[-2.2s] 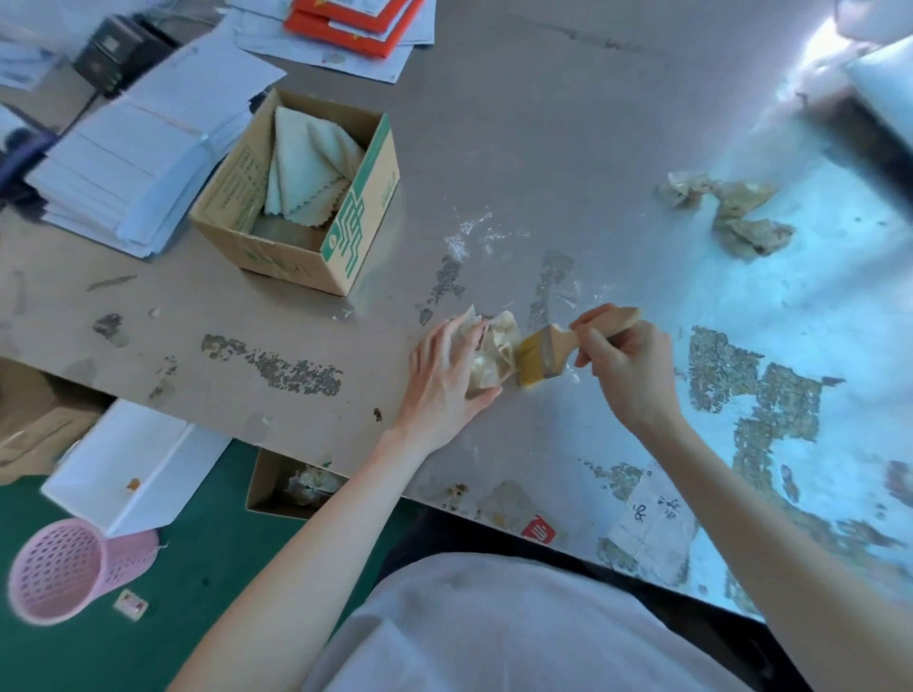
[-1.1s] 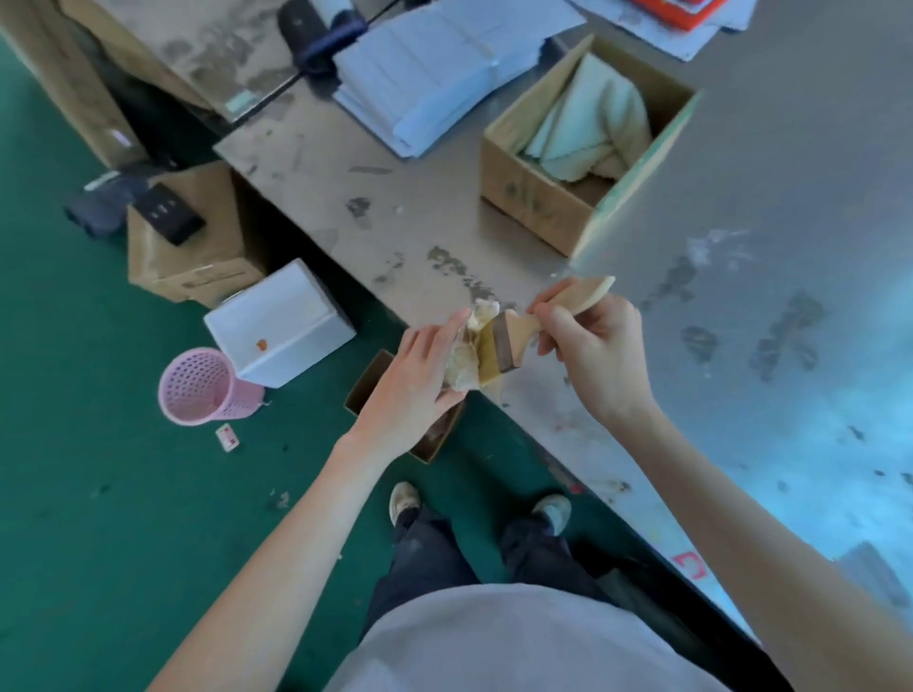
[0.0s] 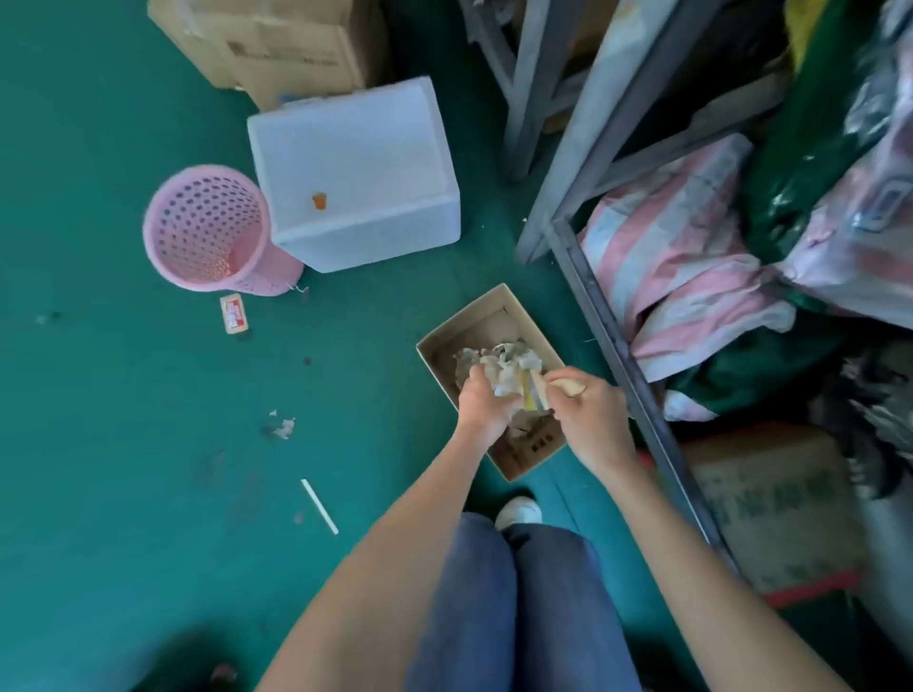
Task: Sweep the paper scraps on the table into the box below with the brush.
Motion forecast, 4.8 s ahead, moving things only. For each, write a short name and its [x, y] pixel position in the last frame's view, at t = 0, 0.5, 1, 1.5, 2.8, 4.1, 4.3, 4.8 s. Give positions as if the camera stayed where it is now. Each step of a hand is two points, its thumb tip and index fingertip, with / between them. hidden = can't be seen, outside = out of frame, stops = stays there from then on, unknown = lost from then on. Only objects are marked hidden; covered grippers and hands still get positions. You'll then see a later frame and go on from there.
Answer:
wooden-handled brush with yellow bristles: [541, 388] [546, 398] [693, 542] hidden hidden hidden hidden hidden
wad of crumpled paper scraps: [506, 374] [513, 401] stops
left hand: [519, 394]/[493, 369] [485, 381]/[495, 380] [467, 428]/[512, 442] unknown
right hand: [549, 387]/[539, 391] [550, 384]/[548, 394] [731, 526]/[702, 549] unknown

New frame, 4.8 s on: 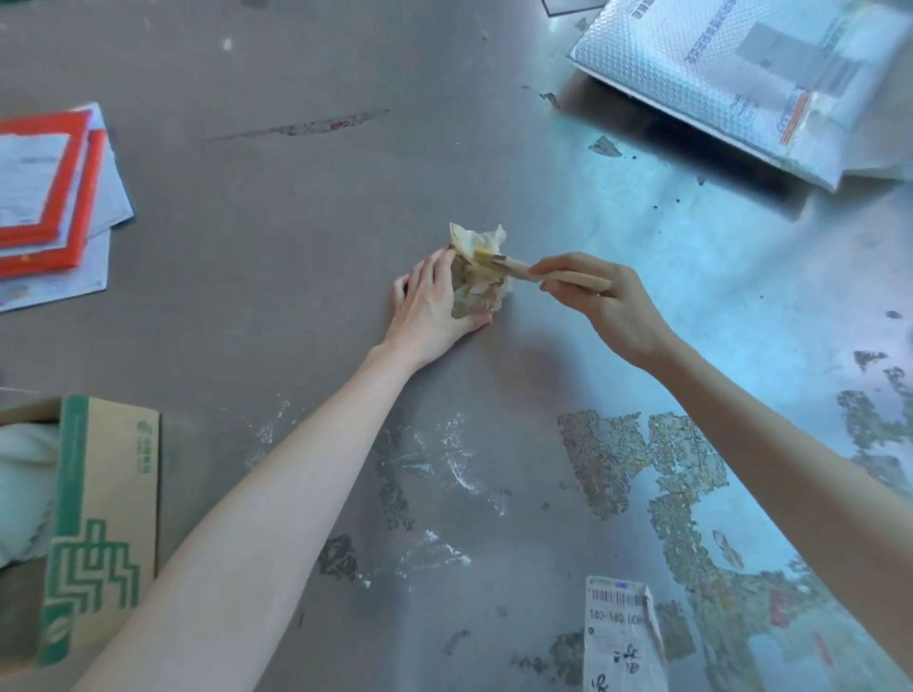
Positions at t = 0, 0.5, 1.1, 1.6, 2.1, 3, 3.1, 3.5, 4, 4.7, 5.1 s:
wooden-handled brush with yellow bristles: [525, 271] [537, 235] [522, 287] [455, 394] outside outside outside outside outside outside outside
bunch of crumpled yellowish paper scraps: [478, 271] [483, 272] [466, 284] [390, 384] [263, 642] outside outside outside [298, 687] stops
left hand: [490, 314]/[451, 245] [490, 314]/[452, 243] [475, 312]/[450, 272] [409, 417]/[376, 378] outside/[241, 671] outside outside outside outside outside outside
right hand: [551, 285]/[536, 281] [556, 246]/[541, 240] [547, 284]/[530, 297] [484, 395]/[471, 410] outside outside outside outside outside outside outside

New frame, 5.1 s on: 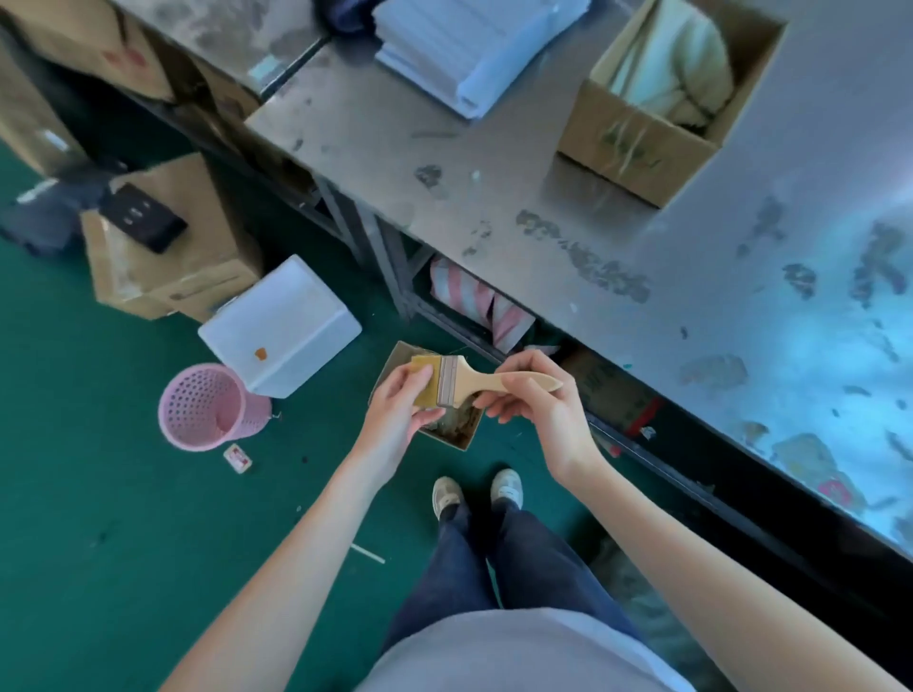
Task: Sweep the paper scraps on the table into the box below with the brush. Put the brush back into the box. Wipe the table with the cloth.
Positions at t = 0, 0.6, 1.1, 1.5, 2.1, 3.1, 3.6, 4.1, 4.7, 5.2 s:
wooden-handled brush with yellow bristles: [464, 382] [660, 317] [774, 242] [699, 202] [689, 210] [689, 210] [689, 210] [689, 210] [677, 213] [676, 223]
cream cleaning cloth: [678, 60] [678, 60] [678, 60] [689, 66] [687, 72] outside outside outside outside [867, 297]
left hand: [429, 372]/[441, 371] [664, 274]/[657, 254] [744, 164]/[745, 146] [693, 57]/[703, 30] outside/[707, 2] outside outside [901, 259]/outside [662, 259]/[656, 231] [665, 255]/[654, 231]
right hand: [509, 384]/[501, 387] [683, 361]/[679, 347] [778, 278]/[778, 289] [694, 220]/[690, 227] [760, 170]/[763, 158] outside outside outside outside [881, 303]/[896, 289]

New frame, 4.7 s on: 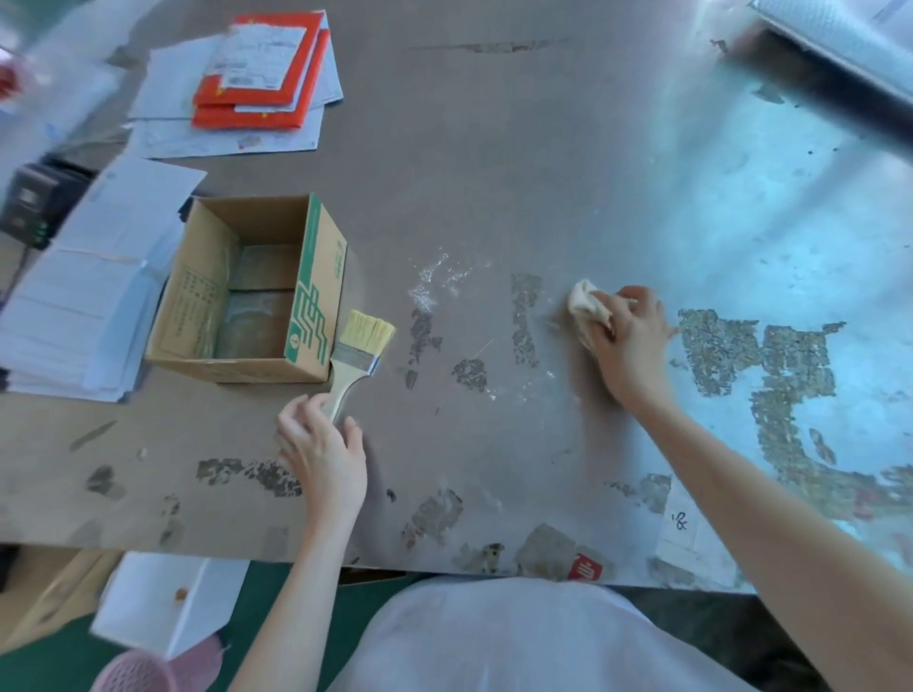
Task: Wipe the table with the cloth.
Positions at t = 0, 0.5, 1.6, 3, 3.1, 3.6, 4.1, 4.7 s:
wooden-handled brush with yellow bristles: [348, 370] [356, 374] [346, 351] [322, 334] [332, 335] [377, 357] [384, 373] [354, 376]
cream cleaning cloth: [592, 308] [540, 346] [512, 309] [460, 287] [451, 319] [473, 342] [643, 336] [432, 419]
left hand: [349, 427]/[326, 408] [350, 421]/[333, 401] [347, 392]/[336, 387] [324, 372]/[316, 370] [334, 374]/[326, 372] [375, 393]/[370, 391] [379, 409]/[374, 406] [347, 415]/[343, 412]
right hand: [584, 319]/[593, 302] [539, 363]/[550, 337] [515, 319]/[520, 300] [470, 297]/[461, 281] [471, 327]/[448, 313] [500, 340]/[470, 336] [654, 348]/[649, 324] [448, 433]/[436, 403]

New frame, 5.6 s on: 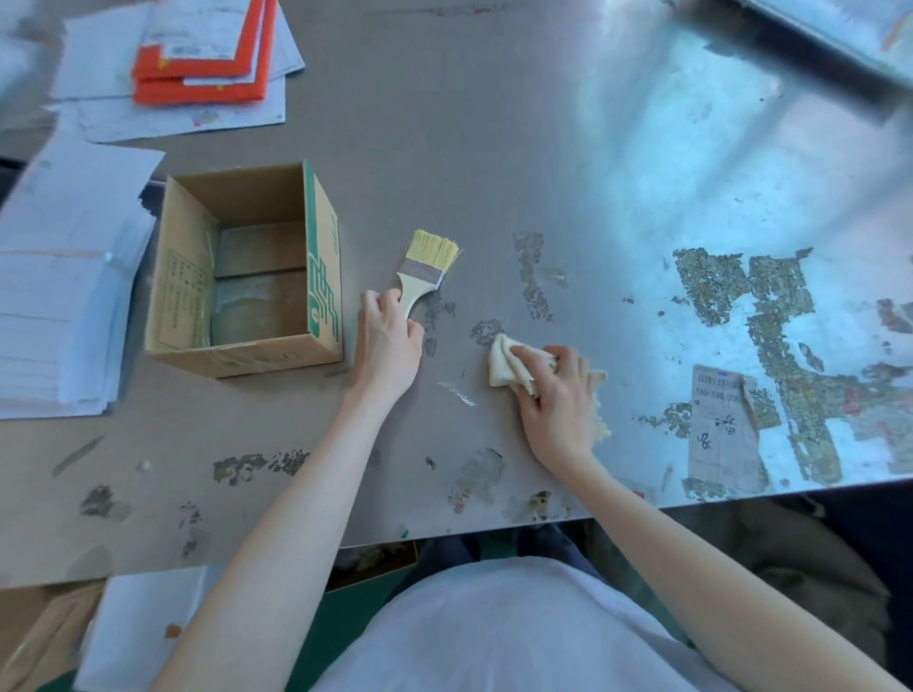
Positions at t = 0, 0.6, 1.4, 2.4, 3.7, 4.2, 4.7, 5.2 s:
cream cleaning cloth: [518, 365] [472, 337] [345, 378] [602, 349] [499, 504] [451, 509] [537, 404] [430, 486]
left hand: [406, 320]/[395, 299] [351, 417]/[349, 385] [304, 471]/[284, 444] [343, 484]/[334, 457] [306, 514]/[301, 480] [308, 515]/[301, 481] [290, 480]/[286, 447] [266, 359]/[233, 320]
right hand: [523, 382]/[519, 353] [475, 348]/[474, 324] [356, 382]/[334, 365] [607, 367]/[600, 339] [515, 515]/[504, 494] [471, 521]/[457, 497] [542, 422]/[550, 398] [444, 492]/[422, 481]

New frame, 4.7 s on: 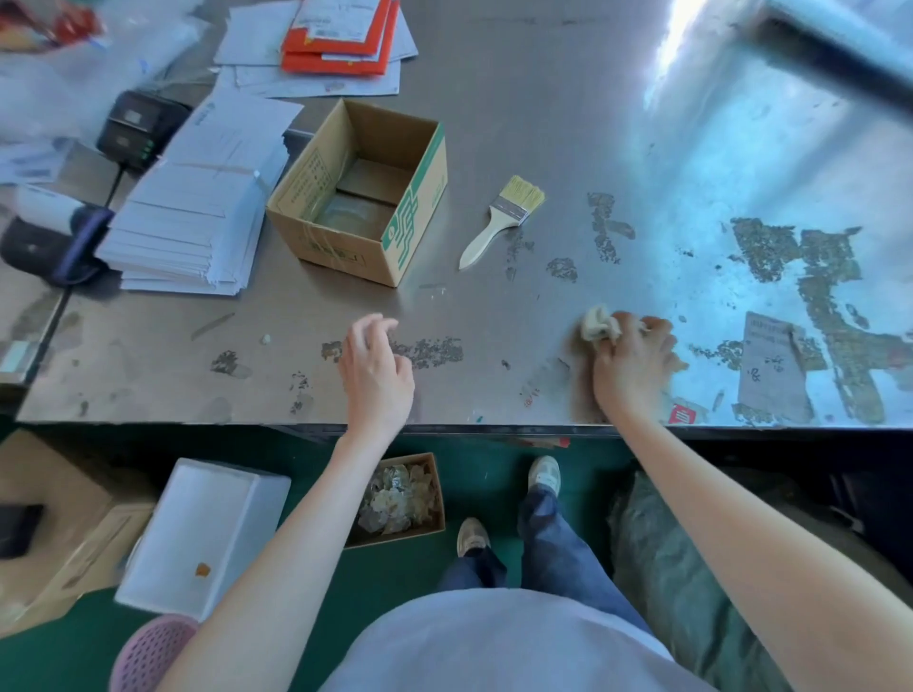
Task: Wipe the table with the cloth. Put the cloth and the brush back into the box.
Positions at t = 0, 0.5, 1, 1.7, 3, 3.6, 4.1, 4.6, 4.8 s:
cream cleaning cloth: [602, 327] [504, 381] [679, 245] [558, 265] [523, 158] [438, 152] [423, 183] [433, 210] [441, 202]
open cardboard box with green print: [361, 193] [364, 188] [401, 209] [424, 199] [437, 177] stops
left hand: [390, 355]/[390, 327] [390, 247]/[368, 212] [455, 250]/[447, 258] [477, 245]/[469, 232] [504, 138]/[503, 124] [395, 121]/[420, 122] [391, 136]/[389, 137] [399, 182]/[414, 158] [416, 173]/[416, 154]
right hand: [606, 341]/[615, 323] [517, 386]/[496, 379] [685, 256]/[688, 243] [562, 281]/[562, 260] [521, 141]/[511, 108] [429, 115]/[426, 100] [461, 124]/[453, 121] [467, 151]/[454, 157] [507, 150]/[494, 134]

